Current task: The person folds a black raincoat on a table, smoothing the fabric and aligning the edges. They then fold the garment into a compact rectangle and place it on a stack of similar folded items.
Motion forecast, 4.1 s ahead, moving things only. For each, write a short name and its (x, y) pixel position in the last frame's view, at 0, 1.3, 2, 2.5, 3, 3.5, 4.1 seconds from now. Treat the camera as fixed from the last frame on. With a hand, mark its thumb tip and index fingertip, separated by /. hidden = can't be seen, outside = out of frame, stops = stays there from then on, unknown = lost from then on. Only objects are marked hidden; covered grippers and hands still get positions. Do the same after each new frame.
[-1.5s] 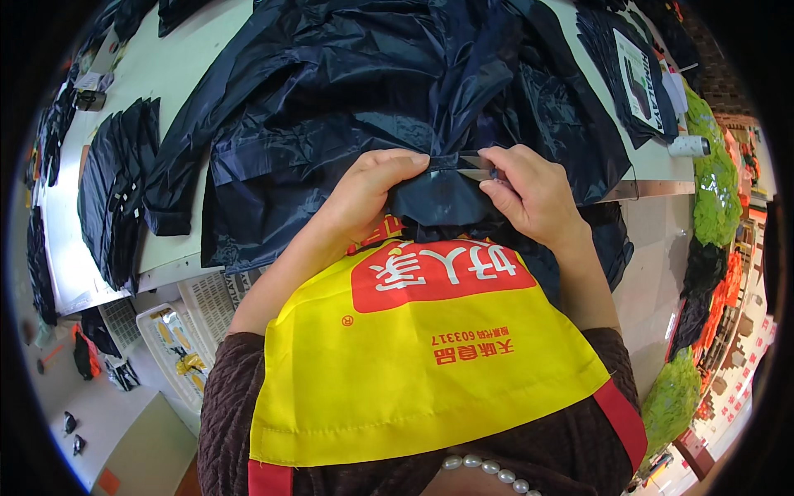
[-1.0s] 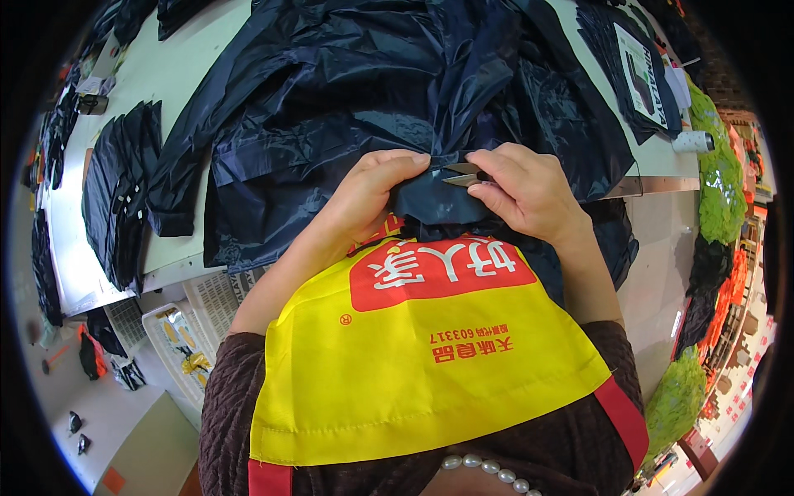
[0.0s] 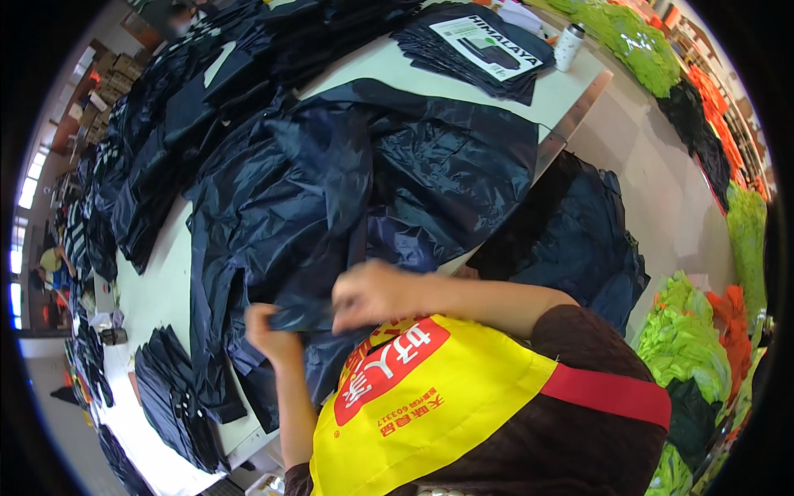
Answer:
black raincoat: (347, 211) (348, 242) (321, 248) (309, 255) (293, 303) (352, 479) outside
small thread snips: hidden (492, 167) (413, 197) (485, 99) (499, 113) stops
left hand: (295, 308)/(282, 312) (171, 405)/(161, 407) (358, 302)/(341, 286) (273, 293)/(268, 289) (302, 252)/(288, 244) outside outside
right hand: (341, 326)/(347, 306) (485, 182)/(481, 162) (421, 215)/(418, 205) (476, 131)/(479, 109) (441, 319)/(429, 303) (353, 412)/(350, 402) (522, 332)/(491, 313)

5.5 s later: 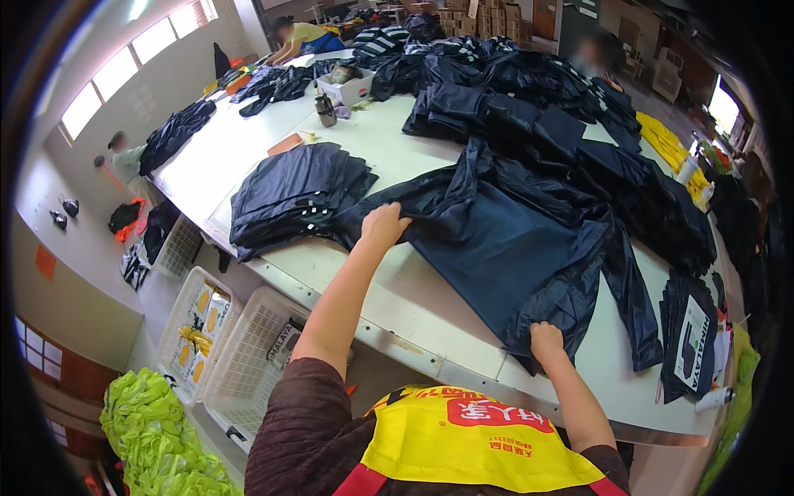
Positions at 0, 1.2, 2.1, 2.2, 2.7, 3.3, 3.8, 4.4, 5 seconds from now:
black raincoat: (509, 242) (538, 288) (522, 267) (520, 266) (519, 267) (520, 261) (518, 261) (521, 261) (525, 267)
left hand: (409, 225)/(397, 218) (481, 294)/(472, 279) (544, 330)/(546, 324) (548, 334)/(547, 328) (537, 327)/(535, 327) (555, 323)/(554, 329) (563, 317)/(558, 328) (543, 292)/(538, 302) (568, 293)/(563, 298)
right hand: (524, 343)/(536, 328) (579, 354)/(570, 338) (579, 334)/(567, 338) (570, 304)/(568, 313) (560, 280)/(564, 289) (554, 340)/(561, 323) (561, 326)/(564, 328) (519, 351)/(522, 354) (558, 337)/(553, 334)

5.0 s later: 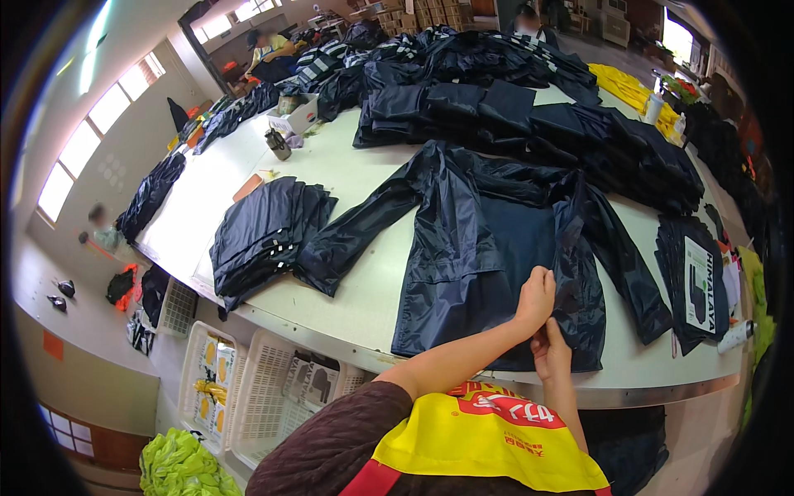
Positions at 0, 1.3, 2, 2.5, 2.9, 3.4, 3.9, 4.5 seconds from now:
black raincoat: (499, 254) (510, 244) (505, 248) (513, 257) (516, 274) (515, 279) (515, 280) (513, 271)
left hand: (551, 271)/(546, 277) (473, 308)/(465, 303) (483, 314)/(495, 319) (508, 316)/(514, 325) (511, 324)/(515, 326) (511, 329)/(513, 334) (511, 334)/(513, 339) (497, 341)/(499, 345)
right hand: (550, 319)/(545, 317) (493, 301)/(482, 304) (499, 310)/(500, 310) (518, 322)/(512, 324) (529, 336)/(524, 338) (522, 336)/(521, 335) (521, 334)/(516, 340) (510, 324)/(511, 325)

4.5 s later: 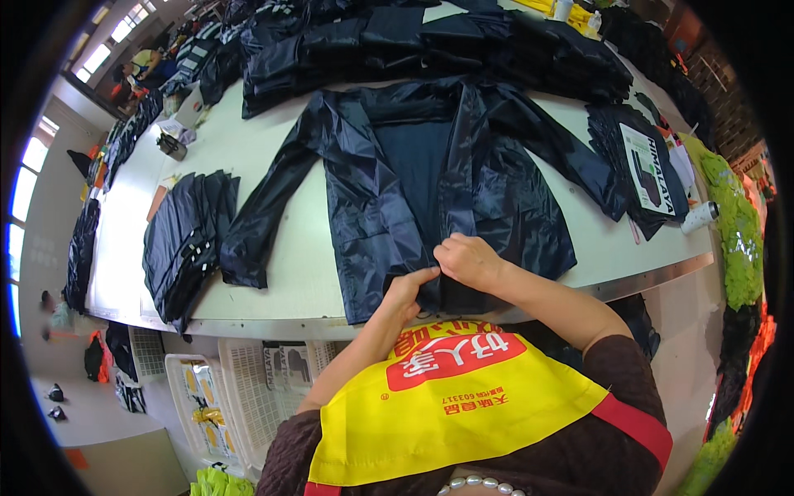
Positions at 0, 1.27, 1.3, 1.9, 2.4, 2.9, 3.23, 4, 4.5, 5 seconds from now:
black raincoat: (434, 192) (400, 224) (402, 221) (419, 204) (428, 224) (404, 238) (402, 239) (416, 232) (401, 192) (426, 197)
left hand: (440, 271)/(443, 274) (307, 242)/(296, 229) (308, 244)/(297, 231) (268, 262)/(266, 260) (281, 249)/(282, 248) (283, 255)/(294, 258) (281, 252)/(292, 253) (273, 248)/(272, 255) (211, 167)/(213, 168) (384, 211)/(370, 184)
right hand: (447, 250)/(449, 250) (455, 189)/(466, 171) (454, 188)/(469, 172) (589, 120)/(583, 117) (541, 169)/(550, 168) (499, 257)/(493, 251) (369, 246)/(382, 248) (513, 168)/(521, 161) (497, 81)/(506, 79) (485, 182)/(484, 163)

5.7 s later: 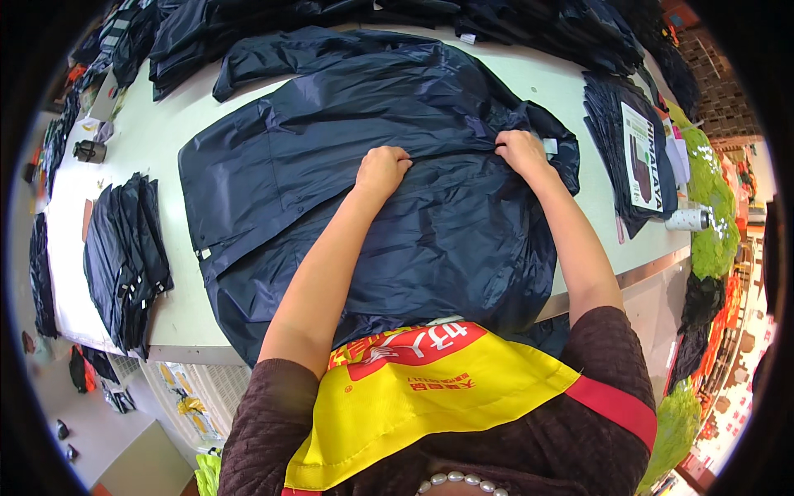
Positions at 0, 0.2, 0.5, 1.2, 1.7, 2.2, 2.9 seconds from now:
black raincoat: (385, 198) (379, 197) (367, 210) (350, 205) (324, 217) (318, 213) (347, 211)
left hand: (410, 162)/(407, 158) (410, 164)/(407, 160) (416, 167)/(399, 153) (392, 176)/(389, 162) (208, 235)/(211, 234) (213, 227)/(213, 226) (214, 223)/(207, 232)
right hand: (502, 150)/(499, 145) (503, 149)/(501, 146) (506, 152)/(509, 151) (510, 147)/(515, 140) (309, 192)/(304, 180) (316, 186)/(318, 180) (318, 192)/(323, 182)

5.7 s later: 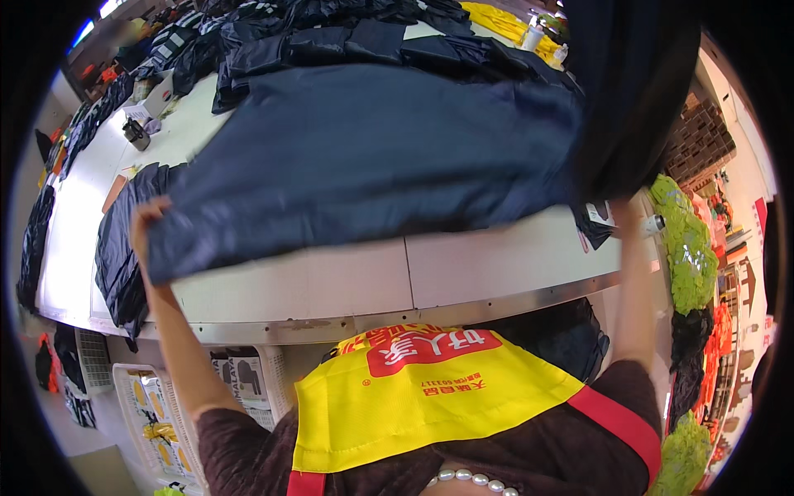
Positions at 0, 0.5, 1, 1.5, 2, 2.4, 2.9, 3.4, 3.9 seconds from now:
black raincoat: (385, 155) (381, 225) (389, 208) (385, 222) (378, 212) (370, 194) (378, 212) (373, 195) (377, 191)
left hand: (146, 215)/(158, 216) (219, 284)/(225, 282) (236, 243)/(231, 252) (229, 231)/(213, 226) (273, 176)/(252, 169) (269, 172)/(247, 169) (242, 168)/(231, 182) (233, 156)/(218, 156) (272, 209)/(255, 189)
right hand: (622, 178)/(625, 165) (520, 213)/(521, 203) (522, 197)/(517, 206) (536, 162)/(531, 171) (444, 175)/(445, 175) (473, 61)/(470, 48) (490, 165)/(497, 165) (491, 127)/(497, 119) (480, 175)/(497, 158)

